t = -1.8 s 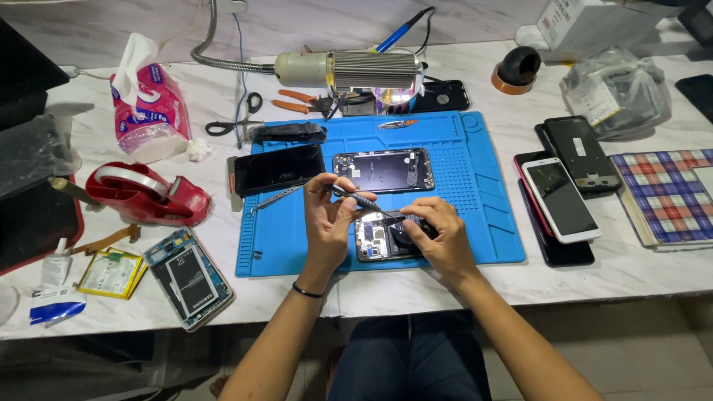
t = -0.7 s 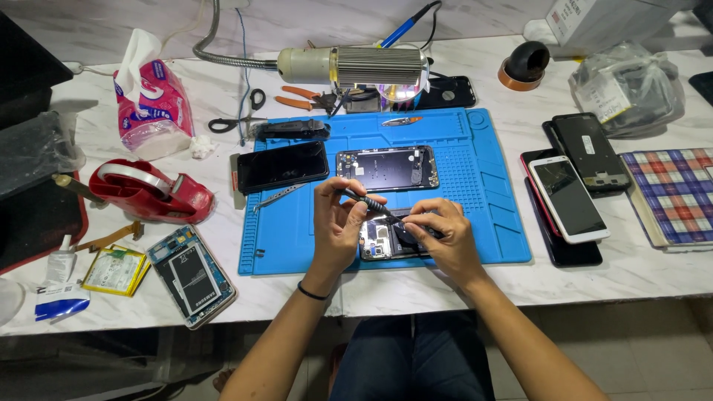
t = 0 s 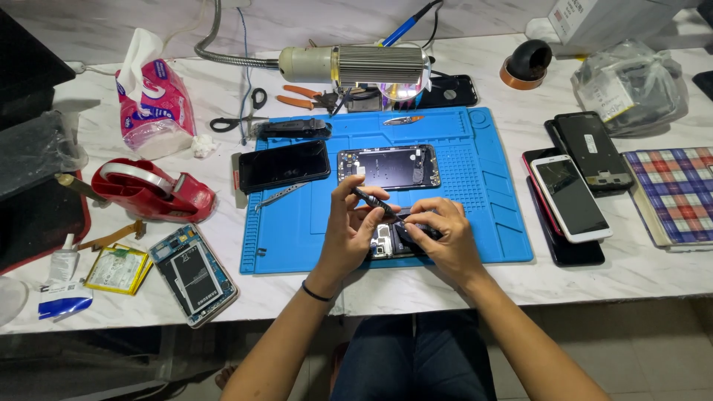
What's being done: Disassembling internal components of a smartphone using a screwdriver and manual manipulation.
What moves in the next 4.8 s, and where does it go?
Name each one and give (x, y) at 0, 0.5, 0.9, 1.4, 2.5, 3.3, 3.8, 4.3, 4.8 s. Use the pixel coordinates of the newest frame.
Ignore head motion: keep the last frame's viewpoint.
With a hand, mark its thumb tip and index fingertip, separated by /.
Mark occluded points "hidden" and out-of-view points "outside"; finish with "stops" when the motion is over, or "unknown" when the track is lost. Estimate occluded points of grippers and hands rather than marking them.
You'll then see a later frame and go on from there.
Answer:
black precision screwdriver: (378, 205) (378, 207) (379, 207) (346, 216) (357, 218) (365, 216) (367, 215) (366, 209) (363, 206)
left hand: (381, 210)/(364, 177) (384, 215)/(367, 176) (386, 214)/(369, 176) (356, 221)/(334, 194) (367, 220)/(360, 191) (371, 221)/(380, 190) (380, 226)/(379, 187) (387, 218)/(378, 182) (377, 206)/(373, 183)
right hand: (405, 225)/(405, 225) (402, 231)/(405, 233) (397, 236)/(402, 226) (396, 240)/(377, 223) (395, 244)/(374, 229) (389, 247)/(376, 230) stops

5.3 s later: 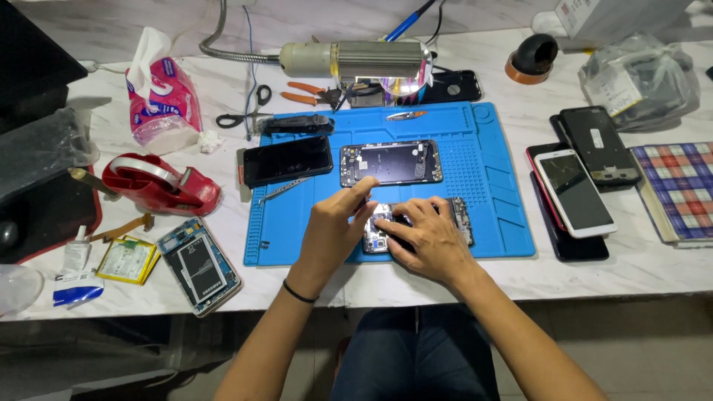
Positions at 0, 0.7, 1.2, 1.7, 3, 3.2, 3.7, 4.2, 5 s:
black precision screwdriver: (365, 202) (370, 218) (368, 209) (362, 209) (365, 209) (360, 206) (341, 197) (354, 148) (356, 176)
left hand: (373, 205)/(378, 182) (378, 217)/(395, 196) (377, 209)/(383, 184) (379, 203)/(376, 181) (385, 212)/(380, 184) (372, 208)/(373, 185) (355, 205)/(347, 176) (365, 151)/(354, 130) (365, 180)/(342, 158)
right hand: (388, 241)/(379, 228) (388, 242)/(381, 227) (387, 241)/(380, 226) (388, 241)/(379, 226) (387, 243)/(381, 229) (388, 242)/(381, 228) (388, 243)/(379, 227) (396, 235)/(381, 216) (422, 207)/(415, 202)

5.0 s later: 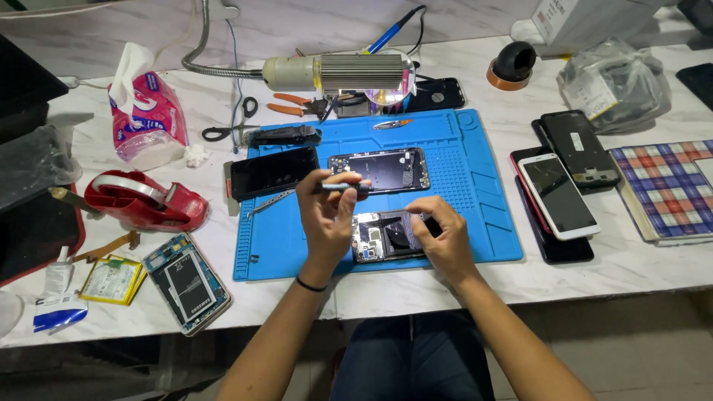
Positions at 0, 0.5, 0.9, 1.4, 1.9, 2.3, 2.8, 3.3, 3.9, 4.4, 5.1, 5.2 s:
black precision screwdriver: (343, 187) (379, 217) (384, 220) (385, 220) (385, 220) (385, 220) (384, 218) (382, 216) stops
left hand: (353, 190)/(329, 169) (384, 221)/(370, 207) (390, 228)/(381, 216) (389, 227)/(382, 217) (389, 227)/(386, 216) (389, 229)/(386, 216) (386, 227)/(381, 212) (389, 223)/(379, 206) stops

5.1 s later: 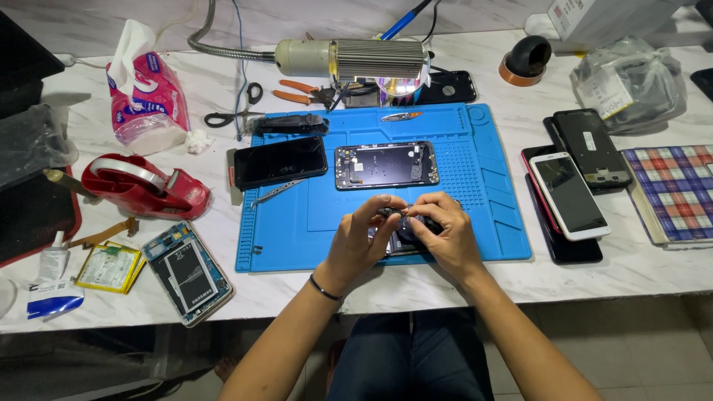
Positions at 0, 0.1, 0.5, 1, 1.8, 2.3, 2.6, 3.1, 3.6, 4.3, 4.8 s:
black precision screwdriver: (389, 212) (389, 212) (389, 211) (340, 222) (354, 233) (356, 234) (362, 231) (360, 239) (359, 234) (367, 237) (366, 237)
left hand: (400, 219)/(391, 195) (399, 219)/(390, 196) (400, 218)/(390, 193) (350, 227)/(336, 212) (367, 239)/(358, 220) (369, 238)/(364, 219) (370, 235)/(374, 210) (378, 248)/(376, 230) (379, 248)/(369, 203) (382, 255)/(391, 217) (374, 247)/(388, 218)
right hand: (409, 218)/(407, 215) (409, 219)/(407, 217) (406, 223)/(404, 207) (398, 251)/(386, 246) (397, 252)/(392, 255) stops

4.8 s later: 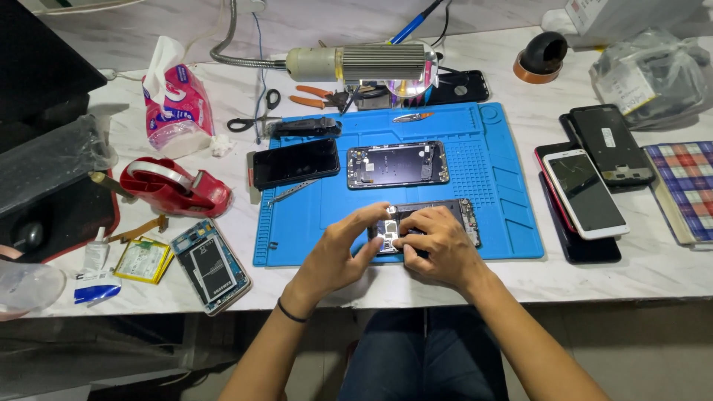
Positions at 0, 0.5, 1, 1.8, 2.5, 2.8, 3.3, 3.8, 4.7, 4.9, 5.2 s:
black precision screwdriver: (372, 231) (373, 236) (371, 234) (366, 228) (363, 159) (370, 166) (369, 165) (370, 183) (376, 187) stops
left hand: (380, 240)/(393, 212) (377, 243)/(395, 217) (376, 238)/(390, 217) (373, 234)/(382, 210) (379, 163)/(365, 148) (382, 169)/(372, 158) (381, 167)/(372, 157) (376, 180)/(357, 158) (383, 184)/(367, 161) (385, 188)/(368, 165) (388, 189)/(372, 167)
right hand: (404, 246)/(404, 250) (404, 246)/(405, 250) (404, 245)/(404, 250) (403, 245)/(404, 249) (404, 246)/(404, 249) (405, 246)/(402, 248) (411, 236)/(399, 237) (420, 210)/(415, 200) (412, 214)/(410, 211) stops

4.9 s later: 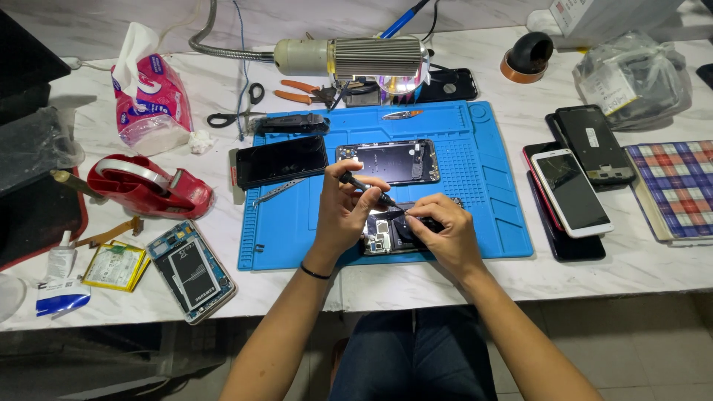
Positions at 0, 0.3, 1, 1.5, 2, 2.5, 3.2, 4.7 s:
black precision screwdriver: (370, 190) (372, 192) (380, 200) (379, 199) (377, 197) (355, 241) (357, 241) (380, 239)
left hand: (378, 190)/(361, 166) (381, 191)/(365, 168) (391, 202)/(383, 181) (389, 200)/(381, 179) (387, 198)/(376, 174) (374, 242)/(347, 225) (373, 241)/(354, 226) (395, 243)/(395, 224)
right hand: (406, 216)/(405, 214) (406, 217)/(405, 215) (405, 218)/(406, 217) (405, 220)/(406, 218) (419, 220)/(421, 195) (412, 242)/(390, 243) stops

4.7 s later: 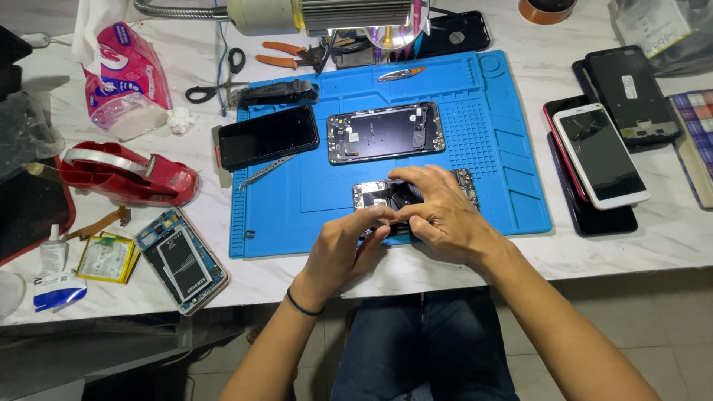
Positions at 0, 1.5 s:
black precision screwdriver: (373, 225) (383, 215)
left hand: (391, 227)/(388, 207) (407, 221)/(396, 186)
right hand: (412, 223)/(392, 226) (396, 217)/(388, 195)

